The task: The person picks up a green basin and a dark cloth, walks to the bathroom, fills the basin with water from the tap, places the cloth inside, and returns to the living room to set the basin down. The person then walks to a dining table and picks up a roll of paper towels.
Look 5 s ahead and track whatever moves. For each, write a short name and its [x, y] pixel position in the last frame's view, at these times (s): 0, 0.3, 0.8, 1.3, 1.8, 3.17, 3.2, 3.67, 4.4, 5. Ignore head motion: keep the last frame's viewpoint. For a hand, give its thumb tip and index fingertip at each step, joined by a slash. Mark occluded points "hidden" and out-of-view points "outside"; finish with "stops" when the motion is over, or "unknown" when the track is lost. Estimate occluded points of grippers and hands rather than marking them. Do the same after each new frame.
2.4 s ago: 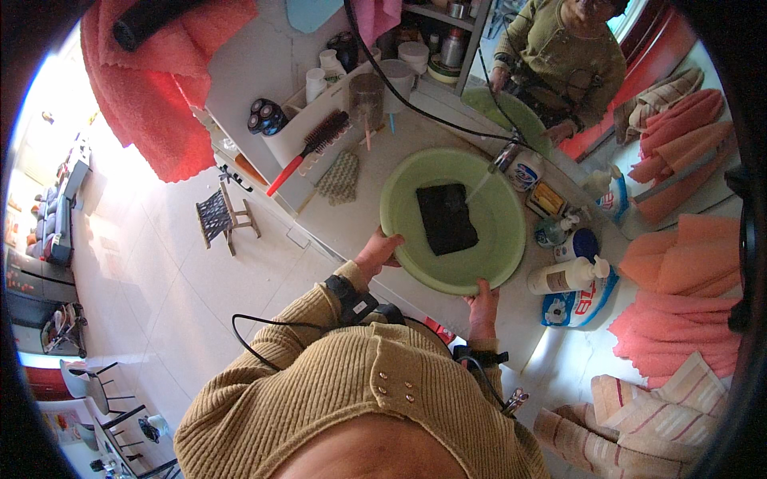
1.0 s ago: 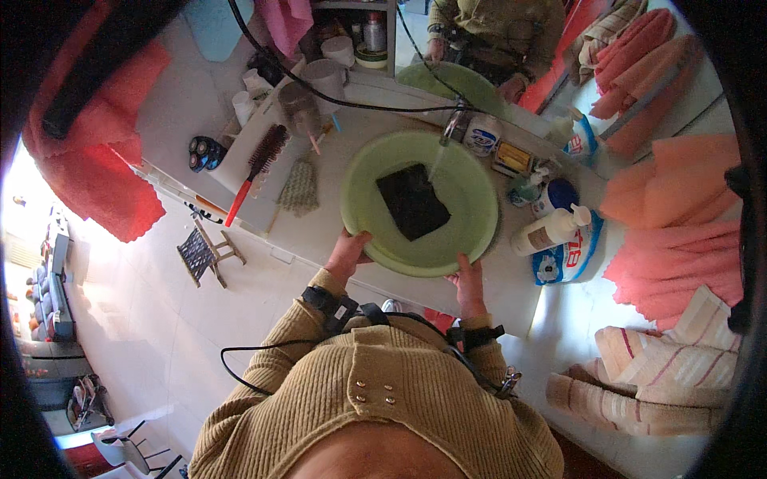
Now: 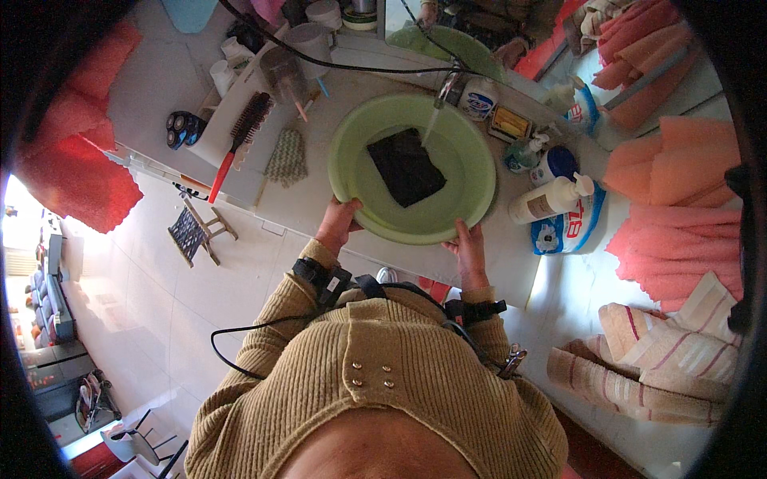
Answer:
green plastic basin: [412, 169] [412, 168] [412, 168] [413, 166] [415, 166] [412, 167] [411, 167] [410, 167] [412, 168] [402, 185]
dark folded cloth: [405, 166] [405, 167] [405, 166] [406, 166] [408, 166] [405, 164] [406, 164] [405, 164] [406, 165] [396, 184]
left hand: [360, 201]/[357, 188] [360, 200]/[357, 187] [358, 202]/[356, 188] [363, 199]/[359, 186] [366, 199]/[363, 187] [367, 202]/[361, 189] [367, 202]/[361, 189] [367, 200]/[362, 188] [366, 204]/[360, 190] [342, 211]/[341, 200]
right hand: [460, 220]/[462, 214] [461, 217]/[461, 212] [460, 220]/[459, 214] [459, 217]/[459, 212] [463, 218]/[461, 214] [491, 151]/[503, 138] [489, 143]/[501, 130] [467, 106]/[473, 97] [477, 150]/[484, 142] [472, 175]/[479, 170]

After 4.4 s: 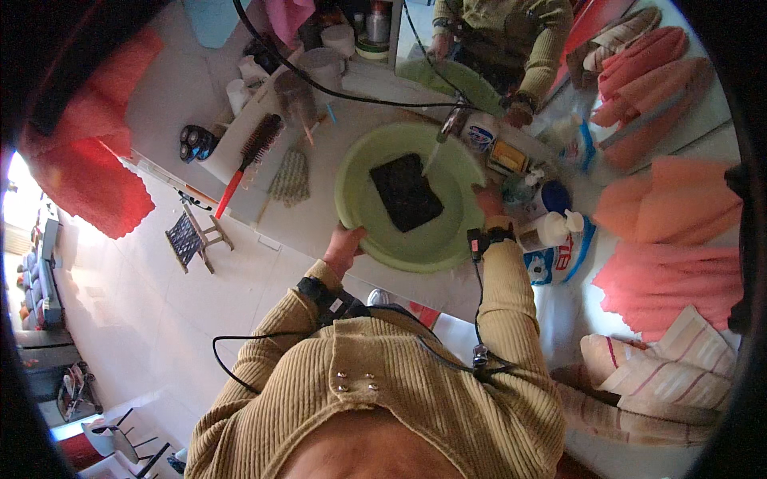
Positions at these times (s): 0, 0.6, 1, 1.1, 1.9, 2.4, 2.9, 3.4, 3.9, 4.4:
green plastic basin: [411, 196] [401, 212] [399, 211] [397, 214] [396, 217] [404, 213] [420, 209] [413, 209] [412, 211] [402, 215]
dark folded cloth: [405, 193] [395, 211] [392, 207] [392, 208] [389, 217] [391, 217] [404, 212] [397, 215] [396, 216] [390, 217]
left hand: [365, 229]/[360, 215] [342, 235]/[342, 223] [338, 236]/[339, 226] [337, 239]/[338, 230] [330, 248]/[332, 235] [347, 240]/[348, 237] [363, 233]/[364, 219] [357, 235]/[358, 223] [355, 236]/[356, 230] [338, 241]/[341, 233]
right hand: [475, 181]/[482, 174] [468, 206]/[475, 201] [472, 204]/[477, 202] [470, 206]/[476, 204] [467, 223]/[482, 214] [471, 241]/[484, 238] [490, 234]/[503, 231] [484, 234]/[498, 234] [478, 242]/[491, 238] [475, 235]/[484, 231]

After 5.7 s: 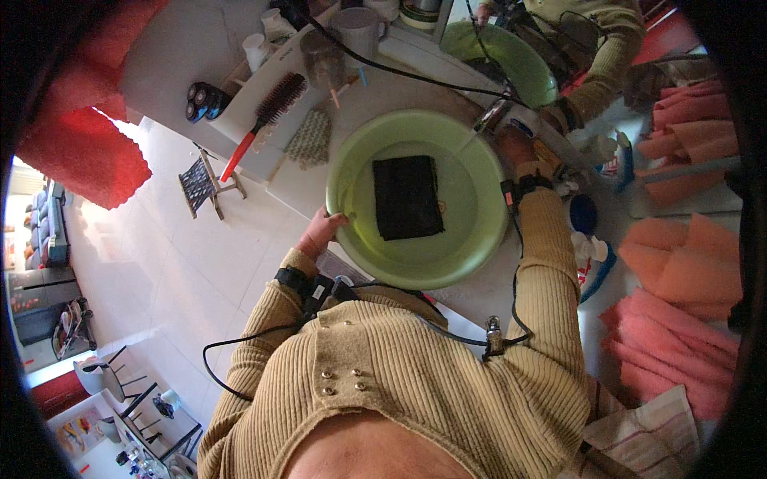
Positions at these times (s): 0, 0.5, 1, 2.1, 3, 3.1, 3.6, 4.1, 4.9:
green plastic basin: [417, 199] [418, 199] [417, 200] [384, 214] [277, 270] [257, 284] [154, 321] [105, 301] [69, 249]
dark folded cloth: [406, 198] [407, 197] [406, 200] [373, 211] [266, 276] [250, 291] [157, 323] [108, 302] [70, 250]
left hand: [344, 218]/[347, 205] [346, 219]/[349, 203] [349, 221]/[352, 217] [328, 226]/[328, 220] [241, 321]/[242, 302] [227, 336]/[225, 317] [161, 379]/[159, 367] [113, 348]/[116, 342] [71, 285]/[74, 282]
right hand: [497, 139]/[501, 137] [500, 138]/[504, 138] [505, 139]/[506, 135] [455, 253]/[455, 238] [357, 250]/[357, 237] [331, 252]/[332, 237] [182, 274]/[182, 268] [113, 258]/[114, 258] [72, 221]/[74, 221]

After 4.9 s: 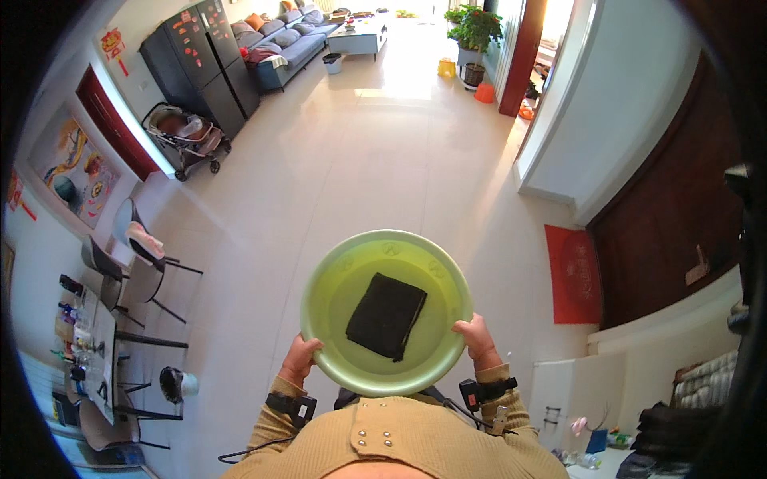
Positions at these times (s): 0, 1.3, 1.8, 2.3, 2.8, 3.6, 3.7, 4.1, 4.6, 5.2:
green plastic basin: [386, 313] [397, 70] [394, 48] [396, 33] [402, 24] [412, 15] [413, 15] [416, 15] [420, 14] [423, 14]
dark folded cloth: [386, 316] [403, 78] [395, 54] [398, 38] [403, 28] [413, 18] [414, 18] [416, 17] [422, 17] [424, 17]
left hand: [319, 342]/[322, 329] [366, 82]/[368, 85] [371, 53]/[373, 56] [376, 39]/[377, 42] [386, 27]/[387, 29] [397, 19]/[398, 21] [399, 18]/[399, 20] [403, 17]/[404, 19] [408, 17]/[409, 18] [412, 16]/[413, 17]
right hand: [455, 325]/[450, 316] [434, 88]/[432, 90] [423, 63]/[423, 65] [419, 43]/[418, 45] [422, 34]/[422, 35] [427, 22]/[426, 24] stops

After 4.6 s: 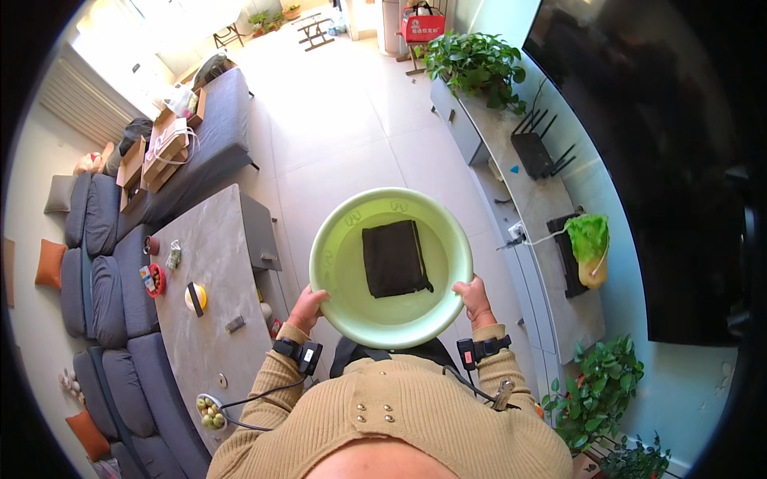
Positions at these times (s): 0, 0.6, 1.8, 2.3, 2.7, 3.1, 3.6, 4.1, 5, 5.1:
green plastic basin: [391, 268] [359, 148] [405, 131] [408, 142] [411, 140] stops
dark folded cloth: [394, 259] [369, 156] [408, 141] [410, 150] stops
left hand: [327, 293]/[331, 281] [311, 171]/[318, 167] [369, 136]/[373, 137] [381, 146]/[384, 146] [385, 148]/[386, 149] [371, 163]/[370, 161] [316, 142]/[318, 145] [303, 102]/[304, 107] [340, 107]/[340, 110] [342, 111]/[341, 113]
right hand: [456, 286]/[452, 276] [417, 201]/[418, 198] [416, 176]/[420, 179] [421, 183]/[425, 185] [437, 171]/[440, 175] [419, 185]/[422, 189] [382, 212]/[382, 215] [349, 206]/[345, 207] [387, 213]/[384, 216] [391, 210]/[387, 214]

